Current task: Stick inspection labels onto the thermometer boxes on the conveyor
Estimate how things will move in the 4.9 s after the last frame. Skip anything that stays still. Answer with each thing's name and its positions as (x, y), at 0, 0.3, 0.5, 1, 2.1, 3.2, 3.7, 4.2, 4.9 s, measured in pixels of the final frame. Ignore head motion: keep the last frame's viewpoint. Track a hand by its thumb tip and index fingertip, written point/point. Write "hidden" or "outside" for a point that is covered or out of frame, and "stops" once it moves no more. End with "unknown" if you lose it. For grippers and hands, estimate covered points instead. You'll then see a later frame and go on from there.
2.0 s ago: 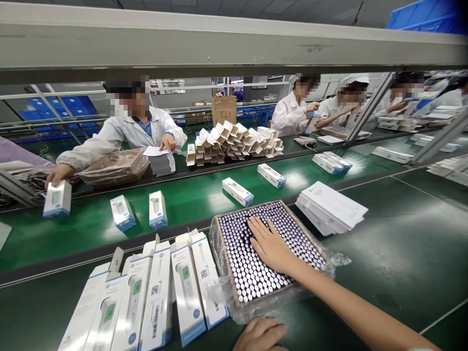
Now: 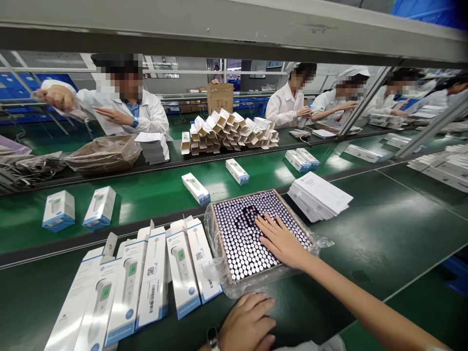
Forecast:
right hand: (261, 239)/(254, 221) (269, 229)/(275, 211) (265, 218)/(270, 203) (238, 230)/(239, 207) (235, 244)/(239, 215) (258, 216)/(257, 208) (258, 209)/(258, 197) (253, 208)/(252, 195) (253, 209)/(252, 197)

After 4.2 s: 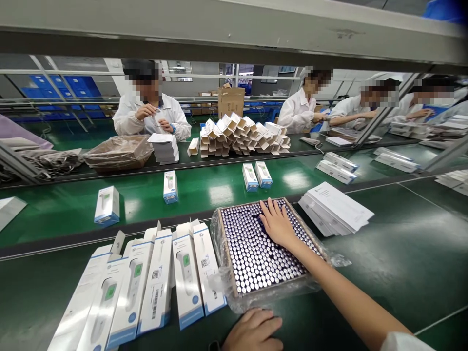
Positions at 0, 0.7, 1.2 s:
left hand: outside/(281, 346) outside outside
right hand: (261, 215)/(261, 201) (261, 216)/(261, 203) (256, 220)/(250, 215)

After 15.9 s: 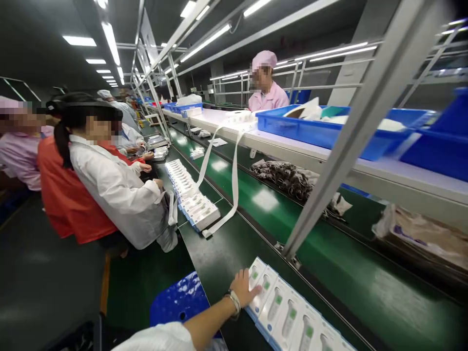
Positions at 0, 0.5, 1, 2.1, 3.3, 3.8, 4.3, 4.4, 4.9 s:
white strip of inspection labels: (235, 195) (230, 199) (218, 207) (235, 228) (231, 151) (223, 169) (212, 193) (210, 199) (229, 188)

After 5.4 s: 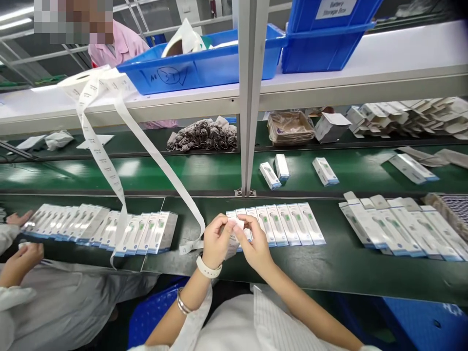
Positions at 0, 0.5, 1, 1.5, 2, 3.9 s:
white strip of inspection labels: (179, 187) (181, 181) (189, 186) (190, 191) (193, 189) (198, 190)
left hand: (232, 222)/(235, 227) (231, 210)/(232, 218) (233, 208)/(233, 215) (230, 212)/(228, 221) (230, 210)/(232, 218) (237, 207)/(239, 214)
right hand: (238, 227)/(238, 221) (241, 210)/(240, 218) (242, 213)/(235, 208) (239, 216)/(232, 211) (237, 205)/(233, 204) (243, 205)/(243, 206)

